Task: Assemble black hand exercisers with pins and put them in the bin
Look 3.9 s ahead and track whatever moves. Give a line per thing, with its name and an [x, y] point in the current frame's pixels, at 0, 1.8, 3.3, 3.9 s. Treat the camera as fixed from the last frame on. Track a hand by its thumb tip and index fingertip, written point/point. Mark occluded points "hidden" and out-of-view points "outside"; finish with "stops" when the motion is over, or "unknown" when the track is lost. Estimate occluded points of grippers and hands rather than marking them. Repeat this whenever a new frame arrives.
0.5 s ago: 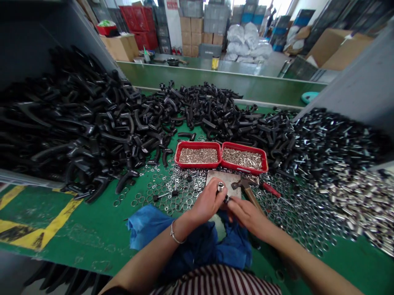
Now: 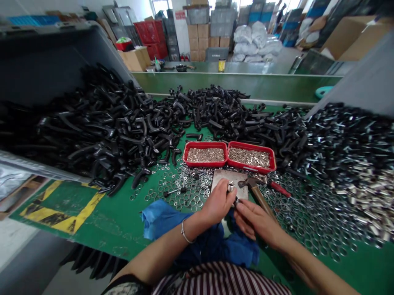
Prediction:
wooden-handled claw hammer: [265, 206] [265, 200] [253, 190] [282, 217]
black T-shaped exerciser handle: [231, 197] [224, 188] [229, 191] [236, 201]
left hand: [235, 187]/[233, 191] [176, 182]/[177, 183] [236, 199]/[231, 173] [246, 213]/[238, 184]
right hand: [237, 203]/[237, 215] [263, 201]/[268, 201] [255, 193]/[255, 195] [244, 192]/[237, 191]

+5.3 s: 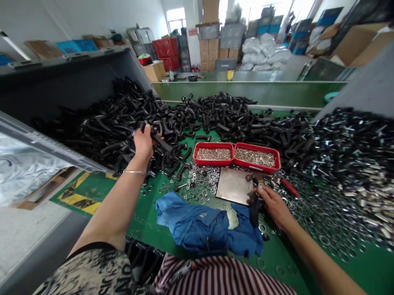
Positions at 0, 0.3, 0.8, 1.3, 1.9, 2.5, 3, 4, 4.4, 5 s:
black T-shaped exerciser handle: [254, 208] [252, 212] [245, 210] [249, 211] [246, 210] [232, 200] [233, 200] [233, 201] [233, 202] [241, 197]
black hooked exerciser handle: [154, 136] [208, 190] [229, 202] [239, 185] [240, 193] [223, 190] [225, 191] [237, 183] [240, 184] [232, 183]
left hand: [152, 127]/[156, 129] [214, 171]/[212, 173] [240, 176]/[241, 184] [245, 178]/[245, 185] [248, 197]/[245, 186] [243, 183]/[232, 175] [246, 154]/[245, 156] [237, 184]/[233, 183] [240, 186]/[236, 187] [236, 197]/[238, 188]
right hand: [258, 189]/[252, 191] [252, 191]/[246, 195] [247, 185]/[249, 192] [248, 182]/[250, 189] [246, 193]/[244, 194] [262, 164]/[260, 166] [250, 155]/[250, 156] [250, 169]/[247, 170] [246, 177]/[246, 180] [244, 181]/[242, 180]

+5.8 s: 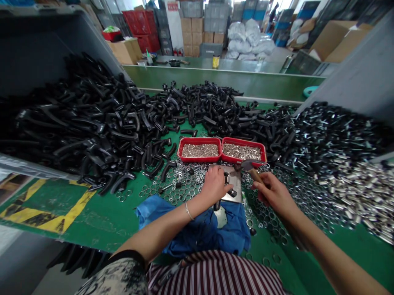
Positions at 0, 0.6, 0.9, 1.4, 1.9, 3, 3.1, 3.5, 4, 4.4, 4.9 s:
wooden-handled claw hammer: [272, 197] [272, 208] [263, 192] [259, 200] [279, 215] stops
red-handled screwdriver: [277, 184] [277, 184] [277, 184] [277, 184] [277, 182] [237, 171] [236, 171] [224, 168] [278, 181] stops
black T-shaped exerciser handle: [219, 201] [220, 198] [220, 198] [223, 194] [221, 192] [219, 194] [218, 193] [217, 196] [218, 190] stops
black hooked exerciser handle: [226, 175] [228, 176] [226, 176] [220, 179] [232, 189] [231, 191] [231, 191] [230, 197] [229, 188] stops
left hand: [232, 186]/[224, 173] [230, 182]/[225, 175] [230, 183]/[225, 174] [226, 200]/[222, 182] [214, 181]/[213, 174] [223, 187]/[218, 179] [223, 187]/[218, 179] [223, 187]/[218, 179] [198, 152]/[199, 153] [191, 149]/[191, 149] [192, 147]/[192, 148]
right hand: [253, 182]/[256, 181] [249, 185]/[252, 187] [250, 186]/[250, 187] [244, 196]/[245, 198] [274, 185]/[276, 183] [235, 168]/[236, 170] [233, 169]/[234, 171] [219, 166]/[222, 168] [276, 170]/[279, 173] [208, 151]/[209, 153] [209, 145]/[207, 146]

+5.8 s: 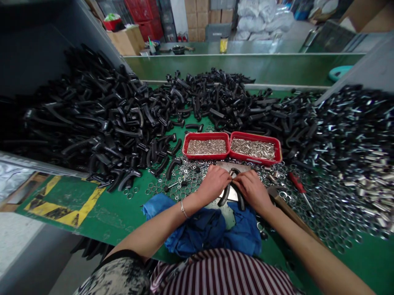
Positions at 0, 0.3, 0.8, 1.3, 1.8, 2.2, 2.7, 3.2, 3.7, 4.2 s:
wooden-handled claw hammer: [294, 217] [294, 217] [294, 217] [303, 227] [314, 233] [287, 213] [269, 203] [277, 219] stops
left hand: [233, 181]/[231, 179] [232, 180]/[229, 180] [234, 184]/[230, 183] [232, 181]/[228, 181] [229, 179]/[231, 178] [202, 146]/[202, 147] [200, 142]/[200, 142] [228, 167]/[231, 166] [231, 166]/[231, 168] [232, 169]/[230, 170]
right hand: [235, 182]/[233, 182] [234, 184]/[232, 184] [277, 205]/[273, 199] [286, 215]/[292, 217] [286, 211]/[285, 215] [272, 207]/[267, 206] [257, 197]/[264, 206] [265, 205]/[266, 218] [265, 202]/[262, 207] [263, 203]/[263, 215]

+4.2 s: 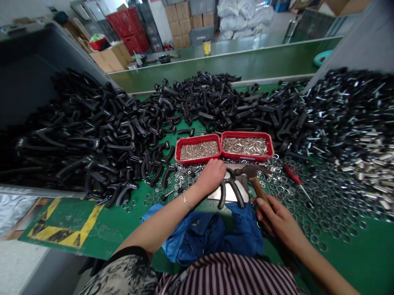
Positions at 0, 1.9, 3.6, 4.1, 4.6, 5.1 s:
wooden-handled claw hammer: [271, 215] [267, 238] [273, 235] stops
black T-shaped exerciser handle: [222, 194] hidden [117, 227] stops
black hooked exerciser handle: [236, 190] hidden hidden [138, 222] stops
black T-shaped exerciser handle: [167, 175] [167, 175] [172, 173] [211, 176] [218, 181] [219, 187]
silver coil spring: hidden hidden hidden [315, 162] [240, 184] [237, 189]
left hand: [225, 170]/[224, 171] [147, 190]/[147, 187] [175, 172]/[177, 171] [225, 176]/[223, 174] [233, 181]/[233, 178] [236, 190]/[235, 186]
right hand: [258, 200]/[260, 213] [268, 234]/[262, 223] unknown

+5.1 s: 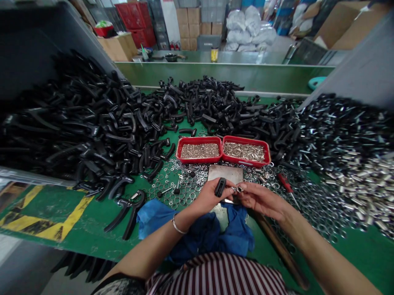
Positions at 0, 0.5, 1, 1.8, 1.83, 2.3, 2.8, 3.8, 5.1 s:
black T-shaped exerciser handle: [220, 188] [201, 175] [222, 179] [217, 192] [217, 192] [229, 189] [231, 206] [224, 188] [225, 186]
silver coil spring: [238, 190] [237, 183] [237, 181] [220, 171] [220, 171] [222, 178] [229, 193] [216, 168] [226, 172]
black-knobbed adjusting screw: hidden hidden hidden hidden hidden hidden hidden [269, 173] [234, 184]
left hand: [237, 191]/[236, 188] [204, 181]/[206, 168] [224, 186]/[223, 171] [224, 174]/[225, 179] [225, 174]/[225, 179] [231, 179]/[232, 179] [238, 193]/[240, 193] [226, 167]/[225, 172] [232, 175]/[228, 179]
right hand: [242, 187]/[241, 191] [237, 181]/[237, 180] [238, 181]/[240, 179] [258, 183]/[258, 186] [258, 183]/[258, 186] [238, 186]/[233, 187] [236, 197]/[236, 197] [278, 176]/[278, 170] [239, 183]/[241, 192]

